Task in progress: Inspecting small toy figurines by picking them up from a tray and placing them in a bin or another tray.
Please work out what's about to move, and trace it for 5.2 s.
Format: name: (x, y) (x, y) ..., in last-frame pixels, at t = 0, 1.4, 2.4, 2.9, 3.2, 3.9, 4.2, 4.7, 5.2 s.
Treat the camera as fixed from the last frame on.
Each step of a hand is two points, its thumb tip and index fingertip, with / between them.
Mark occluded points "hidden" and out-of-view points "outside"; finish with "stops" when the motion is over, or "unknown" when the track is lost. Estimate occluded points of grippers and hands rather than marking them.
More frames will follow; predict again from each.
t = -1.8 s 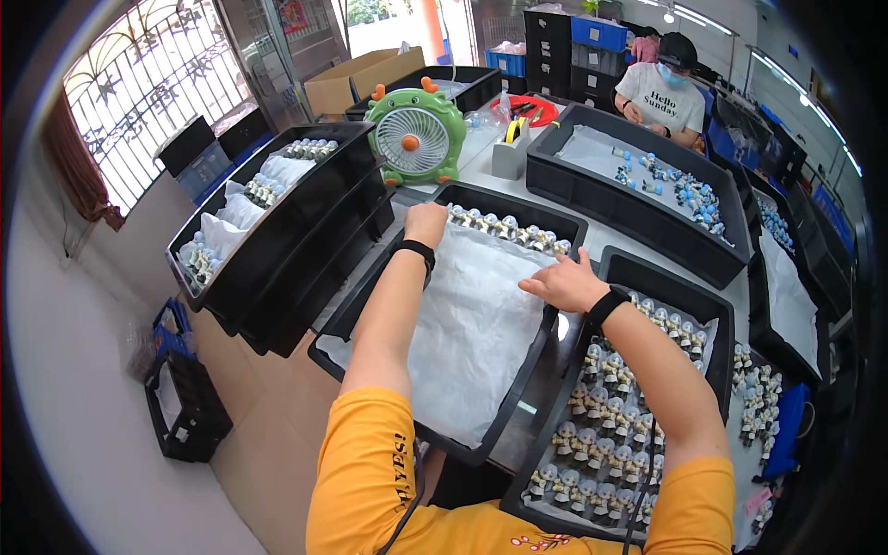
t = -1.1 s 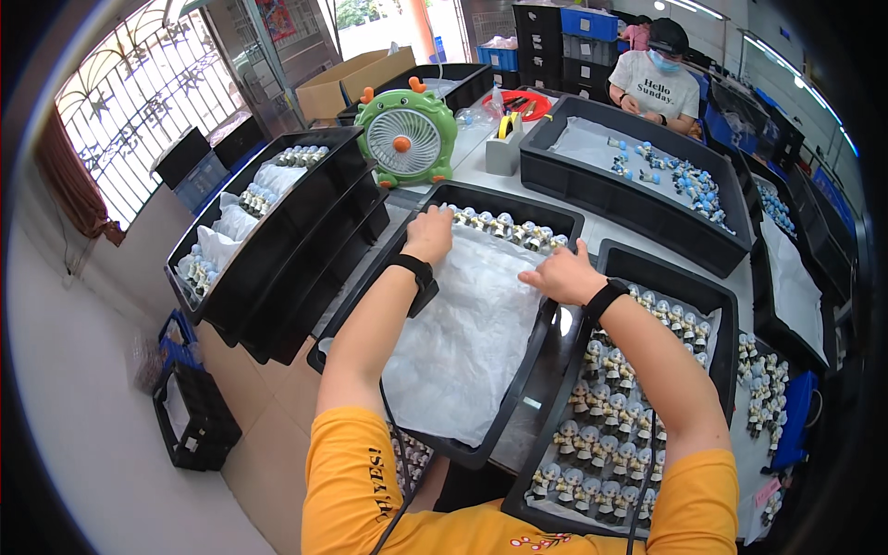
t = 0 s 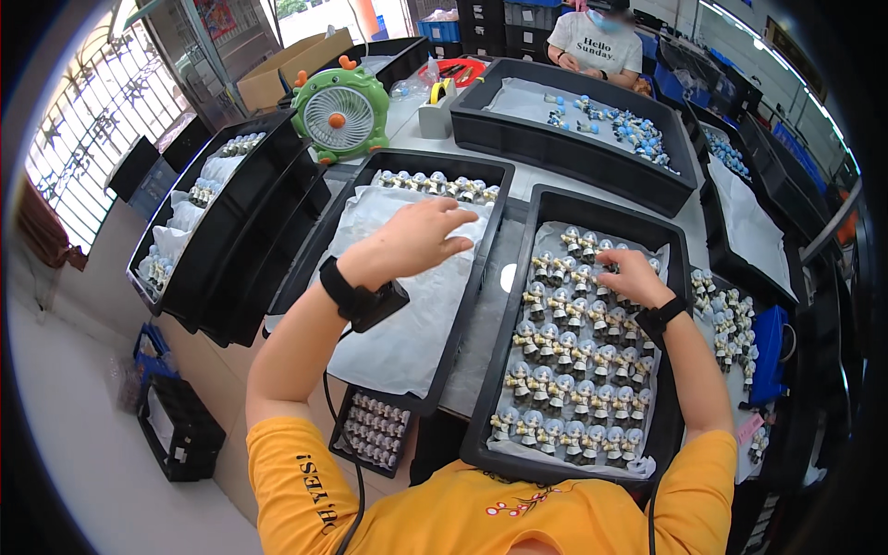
white and gold figurine: (583, 276) (550, 284) (547, 289) (512, 230) (376, 176) (370, 201) stops
left hand: (471, 244)/(476, 219) (552, 303)/(551, 246) (549, 286)/(550, 271) (509, 231)/(512, 206) (373, 179)/(371, 166) (367, 197)/(366, 193) (368, 204)/(367, 193) (367, 205)/(359, 197) (369, 206)/(358, 199)
right hand: (598, 275)/(599, 259) (548, 327)/(559, 260) (547, 322)/(569, 251) (552, 321)/(576, 248) (558, 305)/(570, 250) (567, 293)/(571, 252) (568, 291)/(570, 257) (570, 289)/(570, 263) (569, 289)/(570, 272)

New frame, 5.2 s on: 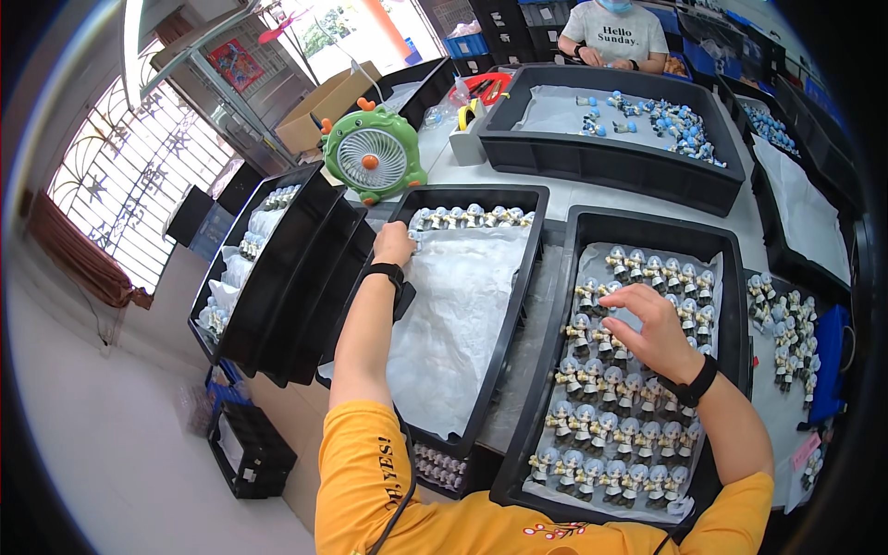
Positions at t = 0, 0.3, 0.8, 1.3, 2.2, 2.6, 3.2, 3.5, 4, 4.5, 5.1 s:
white and gold figurine: (616, 261) (616, 261) (616, 261) (617, 257) (596, 312) (594, 317) (597, 322) (598, 320) (595, 327) (600, 327) (423, 220)
left hand: (414, 244)/(403, 237) (412, 237)/(402, 230) (588, 387)/(600, 355) (610, 362)/(614, 344) (603, 346)/(591, 276) (592, 325)/(591, 283) (585, 321)/(589, 288) (578, 313)/(598, 301) (578, 313)/(612, 306) (585, 324)/(616, 305) (429, 226)/(419, 218)
right hand: (610, 322)/(610, 304) (617, 313)/(616, 298) (631, 279)/(631, 264) (630, 279)/(620, 243) (596, 348)/(604, 288) (596, 355)/(614, 285) (595, 358)/(617, 279) (596, 360)/(617, 281) (587, 373)/(617, 275) (593, 371)/(609, 297) (610, 327)/(623, 262)

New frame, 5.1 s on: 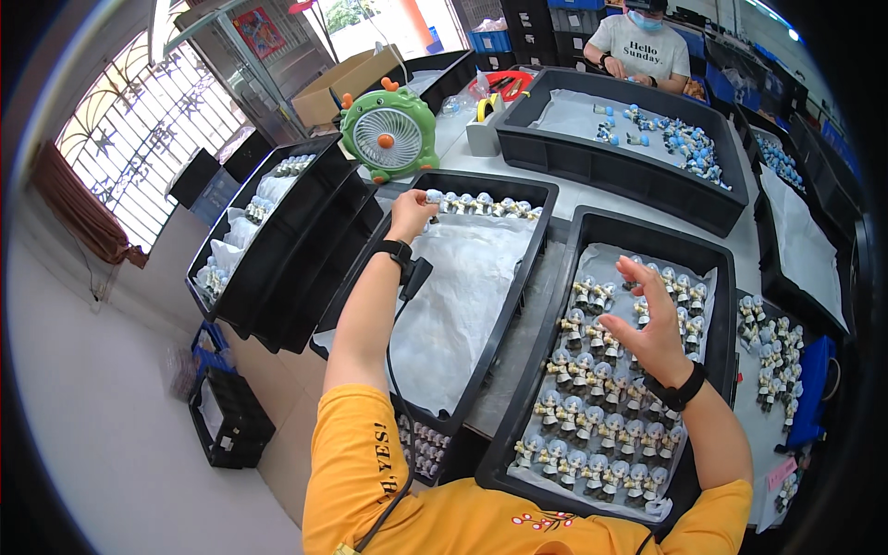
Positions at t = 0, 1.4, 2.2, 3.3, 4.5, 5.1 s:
white and gold figurine: (433, 203) (432, 226) stops
white and gold figurine: (631, 272) (631, 272) (634, 270) (597, 308) (587, 312) (602, 319)
left hand: (439, 209)/(430, 200) (515, 273)/(520, 247) (615, 379)/(623, 367) (600, 335)/(595, 275) (595, 317)/(589, 282) (583, 305)/(601, 288)
right hand: (606, 322)/(624, 262) (631, 293)/(634, 273) (633, 289)/(635, 253) (587, 343)/(610, 286) (581, 358)/(606, 285) (587, 355)/(629, 277)

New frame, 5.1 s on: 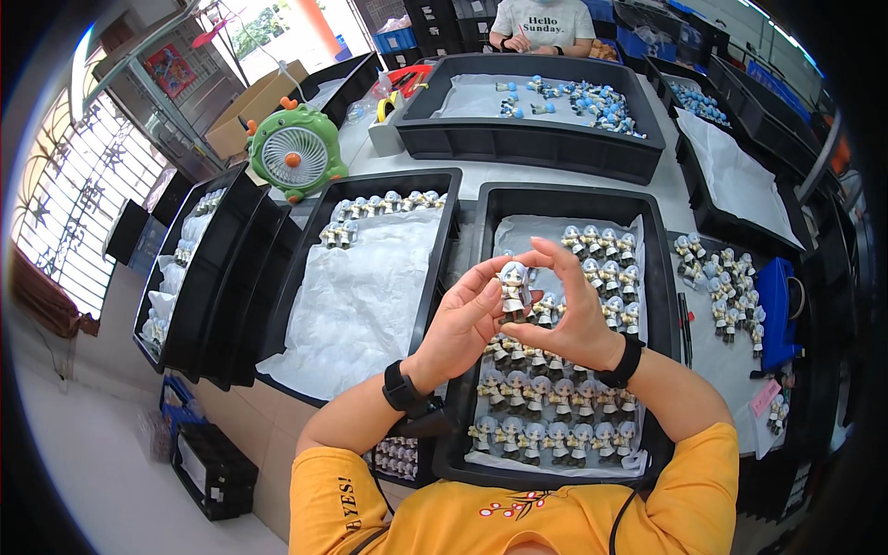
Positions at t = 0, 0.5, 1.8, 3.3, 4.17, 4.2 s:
white and gold figurine: (513, 290) (507, 289) (509, 285) (361, 229) (359, 236) (359, 236)
left hand: (493, 280)/(512, 259) (486, 277)/(507, 261) (484, 272)/(518, 264) (368, 232)/(359, 222) (385, 367)/(391, 327) (383, 390)/(390, 350)
right hand: (511, 328)/(534, 242) (506, 336)/(528, 240) (510, 328)/(528, 240) (528, 288)/(538, 222) (571, 229)/(576, 200) (569, 229)/(573, 201)

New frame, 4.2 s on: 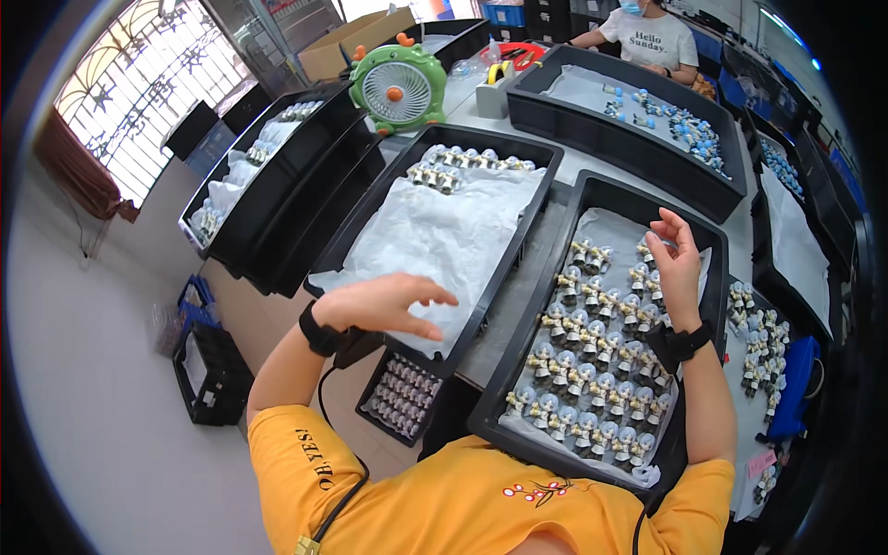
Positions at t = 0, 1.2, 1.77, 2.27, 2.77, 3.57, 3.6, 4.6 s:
white liner sheet: (433, 250) (413, 252) (420, 246) (438, 245) stops
white and gold figurine: (599, 258) (599, 258) (599, 258) (599, 252) (612, 229) (588, 256) (589, 255) (599, 261)
left hand: (440, 331)/(456, 295) (430, 342)/(436, 331) (518, 222)/(521, 219) (516, 189)/(520, 181) (588, 241)/(583, 206) (594, 279)/(586, 234) (594, 278)/(585, 234) (579, 251)/(596, 235)
right hand: (650, 235)/(659, 212) (630, 249)/(631, 231) (637, 246)/(639, 232) (587, 266)/(602, 236) (600, 259)/(628, 190) (582, 294)/(602, 236) (582, 295)/(601, 236) (585, 300)/(613, 233)

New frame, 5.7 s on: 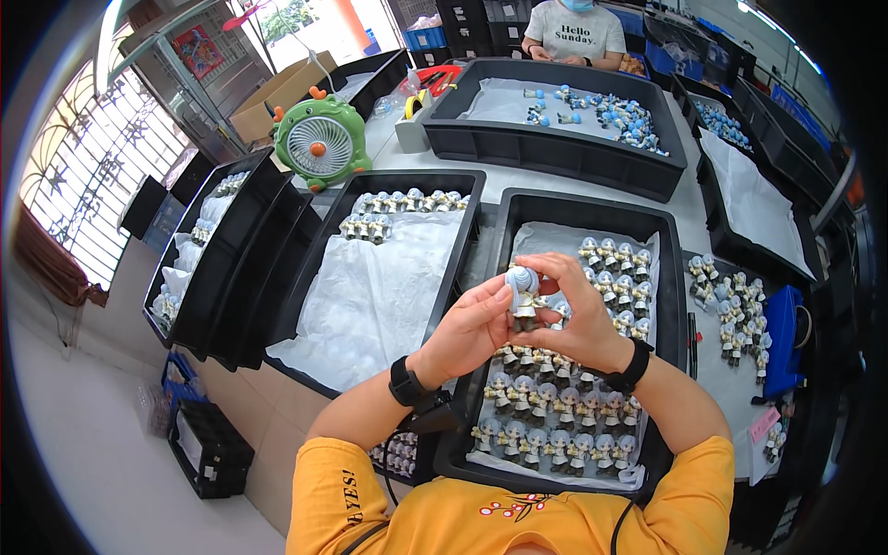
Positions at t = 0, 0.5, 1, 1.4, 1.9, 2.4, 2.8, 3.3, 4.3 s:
white and gold figurine: (523, 296) (534, 306) (524, 297) (518, 288) (513, 292) (389, 204) (388, 224) stops
white and gold figurine: (519, 271) (519, 271) (519, 271) (519, 271) (519, 271) (519, 271) (519, 271) (519, 271) (539, 277)
left hand: (506, 287)/(540, 273) (522, 299)/(552, 287) (506, 279)/(542, 270) (503, 277)/(534, 260) (505, 279)/(526, 264) (402, 201)/(391, 193) (402, 230)/(394, 219) (404, 224)/(390, 208) (531, 285)/(539, 254)
right hand: (517, 341)/(523, 263) (556, 272)/(551, 274) (549, 294)/(552, 265) (525, 332)/(530, 257) (525, 332)/(530, 260) (535, 299)/(539, 247) (541, 289)/(544, 246) (581, 234)/(582, 213) (536, 305)/(545, 244)

